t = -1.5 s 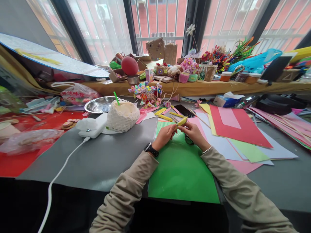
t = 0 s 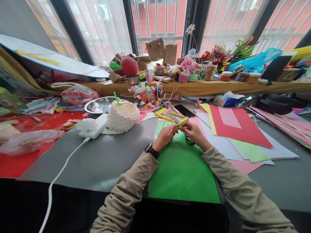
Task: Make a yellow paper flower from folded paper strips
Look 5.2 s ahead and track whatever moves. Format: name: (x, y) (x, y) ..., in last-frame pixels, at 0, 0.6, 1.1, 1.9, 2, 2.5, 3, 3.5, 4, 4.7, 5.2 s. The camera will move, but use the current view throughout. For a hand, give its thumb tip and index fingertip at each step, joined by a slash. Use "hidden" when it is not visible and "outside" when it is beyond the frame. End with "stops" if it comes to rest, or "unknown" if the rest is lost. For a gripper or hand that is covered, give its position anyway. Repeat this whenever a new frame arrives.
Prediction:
bundle of folded yellow paper strips: (182, 122) (182, 123) (183, 122) (181, 121) (181, 121) (182, 123) (179, 123) (179, 124) (179, 125) stops
left hand: (176, 124)/(177, 134) (177, 125)/(178, 134) (177, 125)/(178, 134) (177, 125)/(177, 129) (177, 125)/(177, 129) (178, 128)/(178, 130) (174, 127)/(173, 127) (176, 129)/(175, 128) (176, 128)/(176, 130) (174, 128)/(174, 130) (175, 130)/(173, 133)
right hand: (179, 128)/(178, 127) (179, 128)/(178, 129) (179, 127)/(179, 128) (186, 124)/(185, 119) (185, 124)/(185, 120) (184, 125)/(186, 123) (181, 127)/(182, 125) (181, 127)/(182, 125) (181, 127)/(181, 126) (179, 128)/(178, 129) (179, 129)/(178, 131)

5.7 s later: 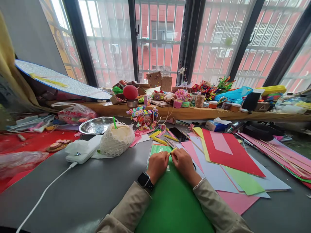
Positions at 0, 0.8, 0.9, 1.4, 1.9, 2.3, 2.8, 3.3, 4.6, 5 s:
bundle of folded yellow paper strips: (173, 151) (171, 150) (171, 149) (169, 151) (169, 146) (172, 147) stops
left hand: (168, 155)/(167, 158) (166, 153)/(166, 156) (166, 153)/(166, 156) (166, 152)/(166, 157) (165, 148)/(162, 145) (178, 157)/(177, 149) (172, 152)/(173, 151) (173, 152)/(174, 149) stops
right hand: (173, 155)/(172, 157) (172, 158)/(169, 154) (173, 158)/(169, 154) (174, 157)/(170, 153) (174, 152)/(173, 149) (177, 144)/(177, 148) (175, 148)/(176, 150) (176, 147)/(175, 149) (175, 151)/(173, 148) (175, 151)/(172, 148)

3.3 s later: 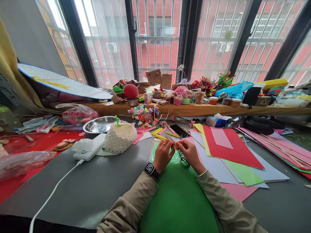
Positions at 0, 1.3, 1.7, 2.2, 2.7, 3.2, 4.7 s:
bundle of folded yellow paper strips: (173, 146) (174, 146) (173, 145) (173, 145) (173, 145) (174, 146) (176, 158)
right hand: (177, 143)/(176, 145) (176, 146)/(174, 144) (176, 146)/(173, 143) (176, 147)/(175, 145) stops

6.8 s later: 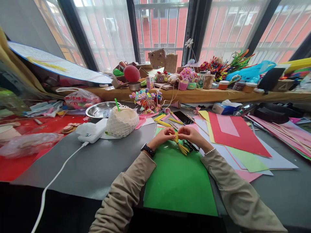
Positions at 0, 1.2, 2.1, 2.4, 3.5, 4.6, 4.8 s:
bundle of folded yellow paper strips: (179, 143) (179, 143) (180, 144) (180, 144) (179, 144) (177, 136) (176, 134)

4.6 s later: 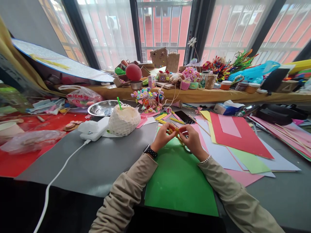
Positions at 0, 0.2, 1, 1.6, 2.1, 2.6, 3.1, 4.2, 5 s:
left hand: (178, 132)/(175, 130) (178, 131)/(175, 130) (179, 134)/(174, 131) (178, 134)/(174, 132) (179, 132)/(175, 130) (176, 132)/(175, 129) (177, 134)/(174, 131) (182, 136)/(182, 132) (182, 138)/(179, 136)
right hand: (179, 132)/(179, 131) (179, 131)/(180, 131) (177, 133)/(179, 133) (177, 133)/(179, 132) (178, 132)/(179, 131) (178, 134)/(179, 131) (178, 135)/(179, 133) (183, 128)/(186, 129) (181, 130)/(185, 126)

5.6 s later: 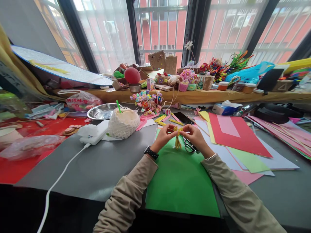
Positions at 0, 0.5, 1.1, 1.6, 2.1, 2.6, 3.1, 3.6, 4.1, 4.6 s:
bundle of folded yellow paper strips: (177, 137) (178, 139) (177, 132) (177, 137) (180, 144) stops
left hand: (180, 133)/(176, 129) (181, 134)/(177, 130) (178, 133)/(176, 127) (179, 137)/(177, 133) (181, 137)/(177, 136) (180, 138)/(177, 136) stops
right hand: (180, 132)/(183, 132) (179, 133)/(182, 132) (180, 133)/(181, 131) (179, 135)/(181, 134) (180, 137)/(180, 136) stops

